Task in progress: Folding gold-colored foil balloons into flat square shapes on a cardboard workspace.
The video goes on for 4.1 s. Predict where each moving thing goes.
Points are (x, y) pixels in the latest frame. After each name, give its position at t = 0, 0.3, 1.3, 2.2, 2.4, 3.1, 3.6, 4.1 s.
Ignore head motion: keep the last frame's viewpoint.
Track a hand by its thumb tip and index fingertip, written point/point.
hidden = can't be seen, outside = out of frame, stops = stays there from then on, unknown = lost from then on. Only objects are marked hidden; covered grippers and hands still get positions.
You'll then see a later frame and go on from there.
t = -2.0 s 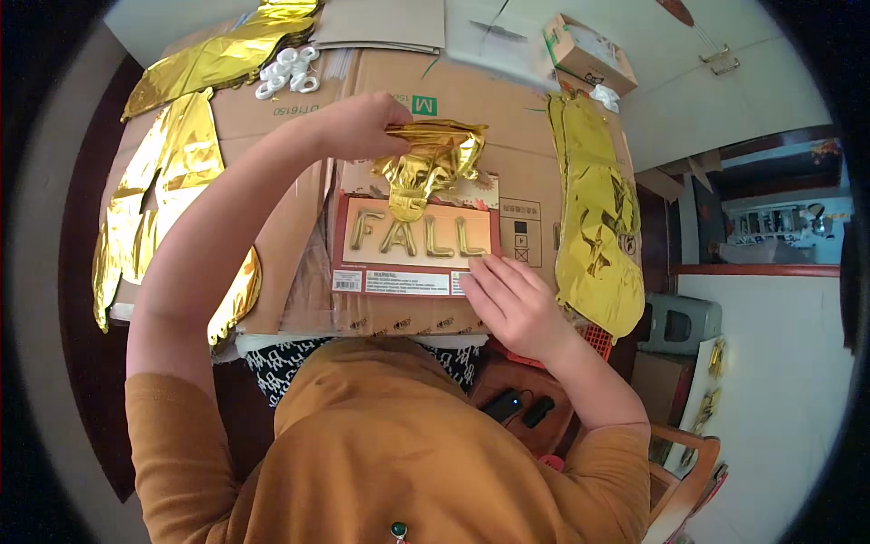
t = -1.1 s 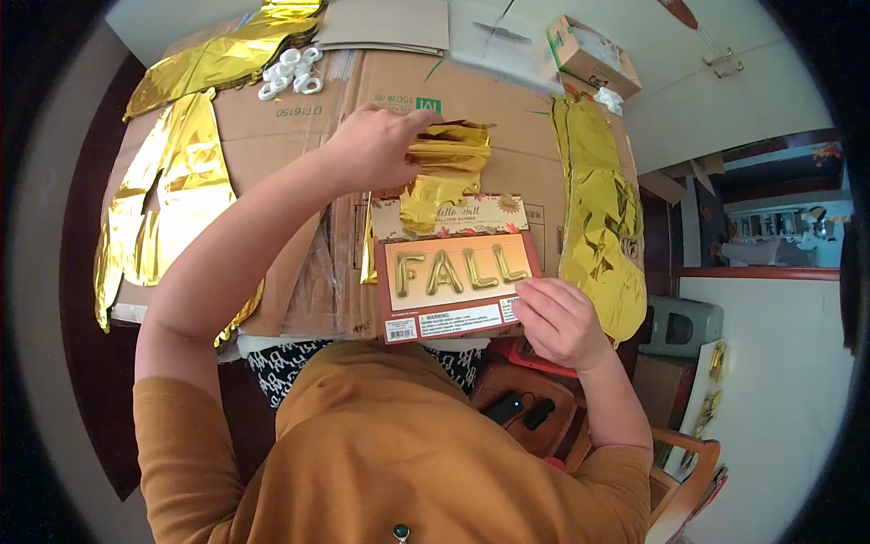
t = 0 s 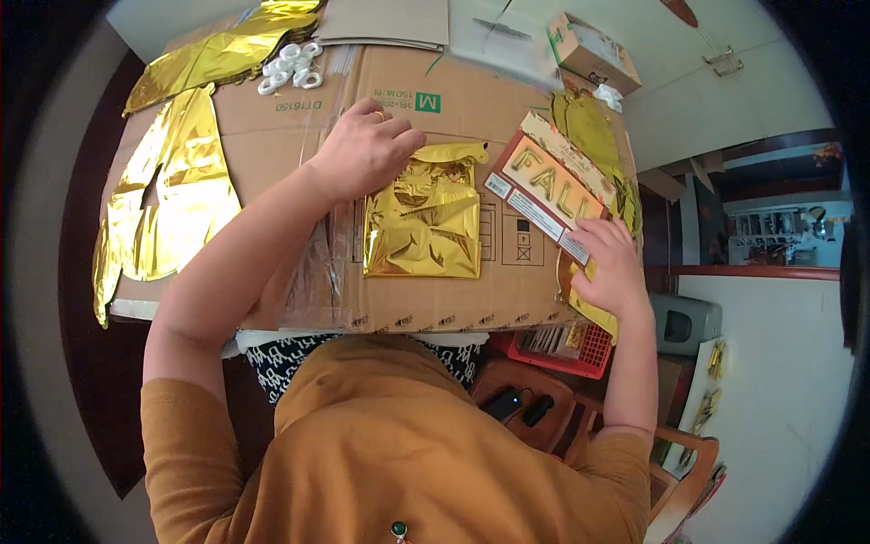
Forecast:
folded gold foil balloons: (423, 212) (425, 211) (427, 218) (437, 225) (435, 227) (427, 228) (431, 283) (434, 298)
left hand: (397, 154)/(414, 140) (401, 152)/(418, 138) (372, 175)/(389, 159) (436, 270)/(434, 179) (434, 270)/(433, 180) (412, 253)/(413, 183) (423, 311)/(423, 236) (393, 341)/(401, 243)
right hand: (579, 257)/(576, 228) (470, 168)/(477, 129) (487, 179)/(471, 165) (489, 197)/(473, 170) (454, 215)/(462, 155) (438, 246)/(451, 183) (438, 354)/(443, 275) (459, 334)/(451, 298)

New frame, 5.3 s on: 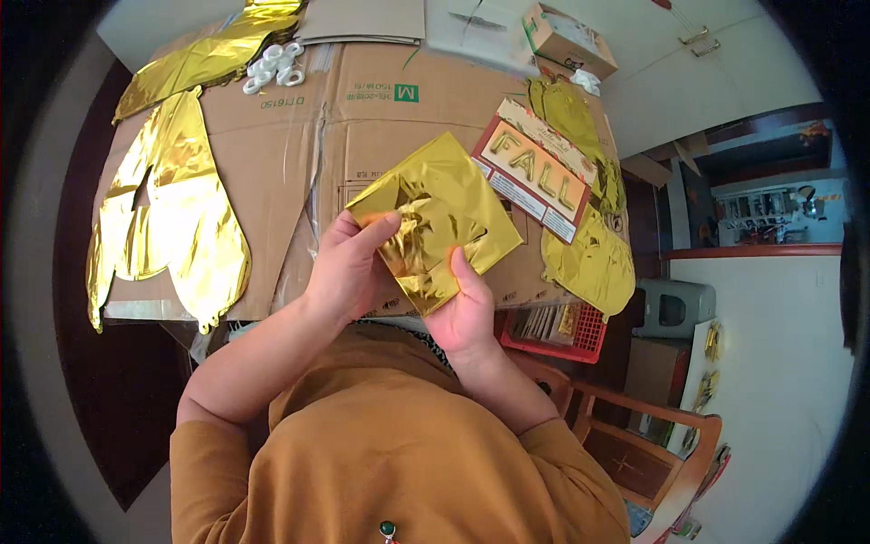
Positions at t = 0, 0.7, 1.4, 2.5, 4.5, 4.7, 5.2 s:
folded gold foil balloons: (435, 220) (433, 230) (318, 175) (315, 212) (422, 221) stops
FALL printed packaging card: (536, 169) (536, 169) (516, 220) (351, 211) (420, 216) stops
left hand: (395, 214)/(409, 196) (393, 205)/(401, 192) (262, 164)/(260, 163) (299, 180)/(307, 173) (402, 228)/(398, 159) (397, 232)/(392, 161) (391, 227)/(387, 142)
right hand: (461, 247)/(436, 216) (508, 208)/(489, 188) (585, 170)/(575, 155) (398, 255)/(399, 227) (447, 222)/(459, 162) stops

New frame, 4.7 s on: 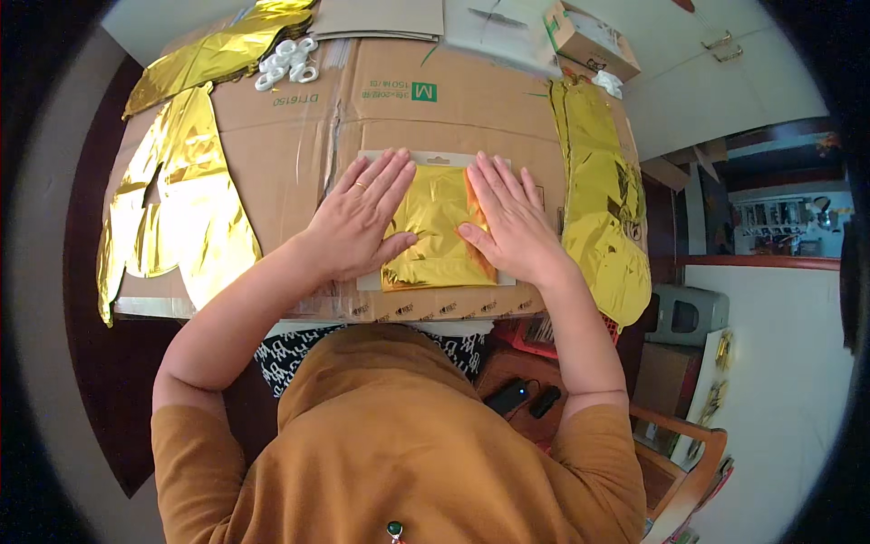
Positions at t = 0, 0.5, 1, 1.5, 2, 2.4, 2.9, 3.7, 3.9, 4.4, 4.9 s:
small white ribbon roll: hidden hidden hidden hidden hidden hidden (303, 74) (318, 89) (419, 149) (493, 287) (484, 272)
left hand: (411, 235)/(407, 162) (405, 231)/(402, 144) (425, 246)/(416, 164) (424, 259)/(418, 168) (407, 293)/(421, 177) (404, 295)/(420, 178) (406, 293)/(423, 177) (418, 276)/(425, 171) (416, 272)/(421, 175) (405, 242)/(411, 186) (379, 289)/(392, 261)
right hand: (462, 226)/(477, 164) (461, 226)/(474, 164) (494, 207)/(510, 146) (432, 227)/(460, 166) (432, 228)/(460, 167) (435, 231)/(464, 170) (451, 208)/(472, 160) (339, 94)/(337, 88) (448, 158)/(447, 152) (504, 294)/(508, 287) (494, 276)/(499, 269)

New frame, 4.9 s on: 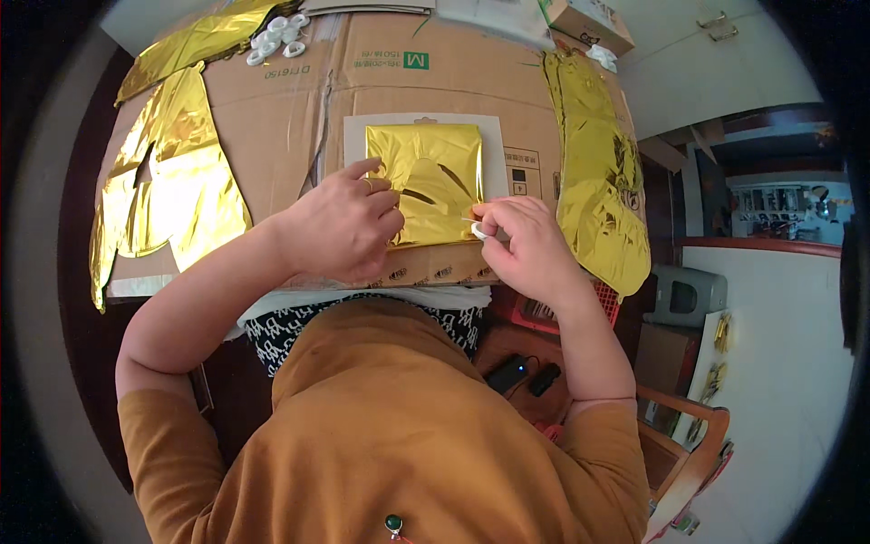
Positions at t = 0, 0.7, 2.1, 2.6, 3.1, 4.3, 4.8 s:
folded gold foil balloons: (424, 185) (424, 178) (427, 154) (423, 172) (419, 174) (431, 193) (431, 193)
left hand: (372, 256)/(385, 226) (384, 250)/(383, 224) (376, 187)/(389, 175) (385, 216)/(395, 168) (403, 200)/(394, 119) (417, 239)/(404, 143) (418, 241)/(408, 146)
right hand: (491, 240)/(496, 232) (491, 238)/(496, 231) (472, 219)/(474, 210) (424, 157)/(439, 109) (428, 159)/(439, 105) (456, 133)/(461, 97) (498, 28)/(513, 31)

